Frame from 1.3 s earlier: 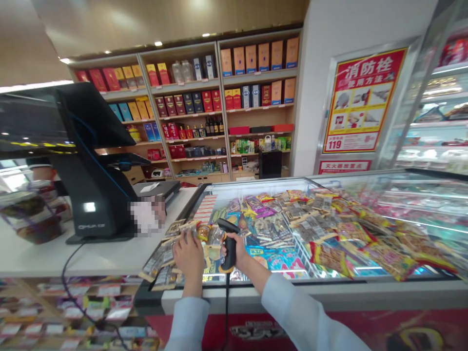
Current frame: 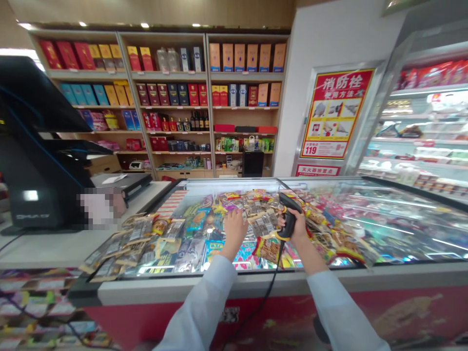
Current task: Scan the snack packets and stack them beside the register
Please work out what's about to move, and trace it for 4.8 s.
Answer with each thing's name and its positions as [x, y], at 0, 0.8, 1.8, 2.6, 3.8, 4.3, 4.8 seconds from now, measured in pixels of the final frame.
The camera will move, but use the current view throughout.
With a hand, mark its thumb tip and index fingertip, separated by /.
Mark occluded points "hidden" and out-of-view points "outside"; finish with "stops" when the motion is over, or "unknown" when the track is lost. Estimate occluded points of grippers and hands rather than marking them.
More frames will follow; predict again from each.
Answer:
black handheld barcode scanner: [289, 214] [291, 220] [252, 220] [245, 223] [177, 240] [179, 239] [237, 220]
small clear brown snack packet: hidden [249, 223] [206, 197] [192, 196] [128, 226] [127, 229] hidden
left hand: [245, 219]/[242, 212] [259, 237]/[252, 217] [209, 205]/[202, 189] [195, 202]/[188, 186] [136, 233]/[131, 224] [130, 237]/[130, 225] [174, 212]/[175, 201]
right hand: [288, 210]/[285, 212] [289, 217]/[288, 218] [246, 213]/[244, 220] [240, 217]/[237, 218] [176, 231]/[173, 234] [178, 229]/[174, 233] [236, 213]/[231, 215]

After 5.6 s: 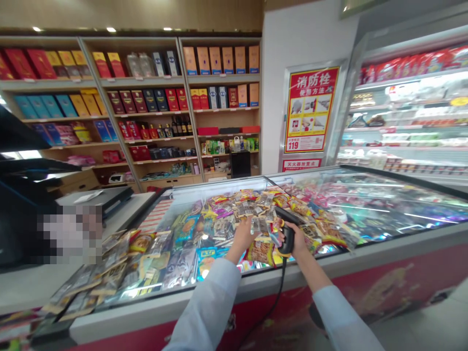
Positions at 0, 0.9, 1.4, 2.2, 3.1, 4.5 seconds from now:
black handheld barcode scanner: [287, 230] [282, 224] [250, 236] [250, 239] [200, 235] [183, 240]
small clear brown snack packet: [252, 224] [241, 211] [201, 213] [205, 211] [139, 218] [106, 249]
left hand: [258, 231]/[253, 217] [244, 218]/[242, 215] [208, 219]/[207, 213] [208, 220]/[208, 212] [141, 225]/[137, 217] [111, 253]/[106, 244]
right hand: [284, 222]/[281, 224] [279, 219]/[276, 219] [244, 230]/[244, 235] [245, 233]/[244, 238] [196, 230]/[195, 232] [180, 230]/[179, 236]

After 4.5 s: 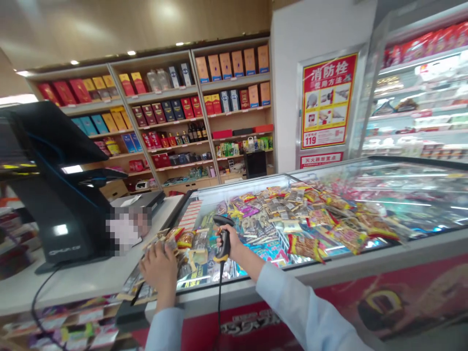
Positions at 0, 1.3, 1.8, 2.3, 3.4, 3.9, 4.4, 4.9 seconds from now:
black handheld barcode scanner: [224, 235] [326, 215] [326, 216] [327, 216] [255, 233] [256, 235] [255, 233] [223, 237]
small clear brown snack packet: hidden hidden [269, 207] hidden [206, 214] [207, 210] [204, 210] [155, 240]
left hand: [167, 247]/[160, 240] [274, 211]/[271, 206] [272, 209]/[272, 209] unknown
right hand: [221, 226]/[221, 231] [323, 210]/[320, 212] [323, 210]/[321, 211] [324, 210]/[321, 210] [249, 224]/[250, 228] [250, 228]/[249, 231] [249, 228]/[249, 230] [220, 232]/[219, 233]

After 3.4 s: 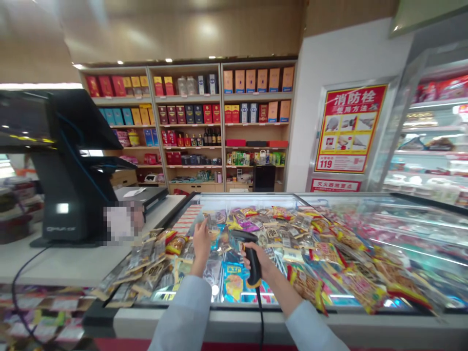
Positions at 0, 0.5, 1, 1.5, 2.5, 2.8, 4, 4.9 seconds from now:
black handheld barcode scanner: [251, 254] [251, 256] [250, 254] [215, 250] [208, 259] [211, 258] [327, 256] [331, 259]
small clear brown snack packet: [203, 220] [204, 217] [201, 215] [146, 236] [142, 238] [143, 238] hidden hidden
left hand: [206, 226]/[209, 217] [208, 227]/[211, 216] [202, 223]/[205, 213] [143, 235]/[144, 231] [133, 241]/[135, 240] [137, 239]/[140, 236] [279, 246]/[278, 231] [281, 248]/[280, 234]
right hand: [245, 242]/[246, 247] [246, 247]/[244, 250] [245, 247]/[245, 249] [213, 244]/[211, 245] [206, 252]/[204, 254] [208, 250]/[207, 253] [325, 248]/[323, 250] unknown

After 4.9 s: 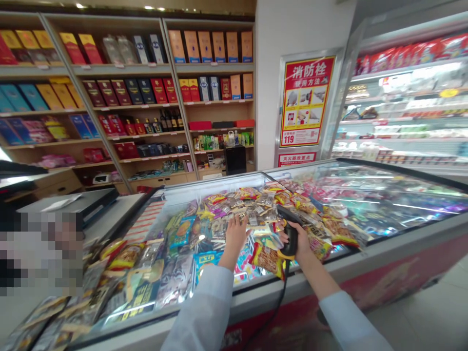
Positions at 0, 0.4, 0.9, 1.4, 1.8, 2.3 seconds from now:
small clear brown snack packet: [238, 216] [239, 215] [235, 209] [235, 207] [230, 209] [227, 211]
left hand: [249, 229]/[247, 216] [241, 226]/[246, 213] [232, 216]/[227, 205] [236, 217]/[230, 209] [233, 216]/[230, 214] [227, 212]/[225, 212]

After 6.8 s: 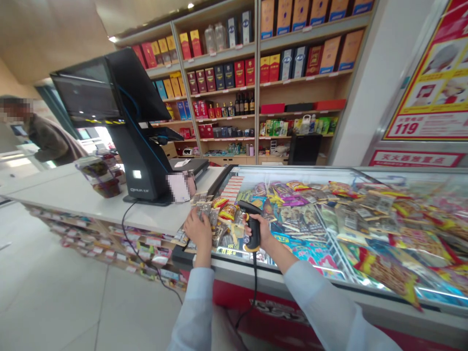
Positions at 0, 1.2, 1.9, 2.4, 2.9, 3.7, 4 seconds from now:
black handheld barcode scanner: [253, 224] [354, 209] [453, 250] [451, 260] [446, 261] [447, 243] [366, 251]
left hand: [203, 214]/[197, 208] [267, 194]/[268, 185] [345, 218]/[348, 207] [355, 224]/[339, 212] [350, 223]/[339, 213] unknown
right hand: [251, 216]/[247, 217] [350, 202]/[343, 201] [452, 239]/[440, 238] [448, 247]/[434, 248] [443, 246]/[428, 245] [446, 231]/[433, 229] [361, 235]/[352, 240]

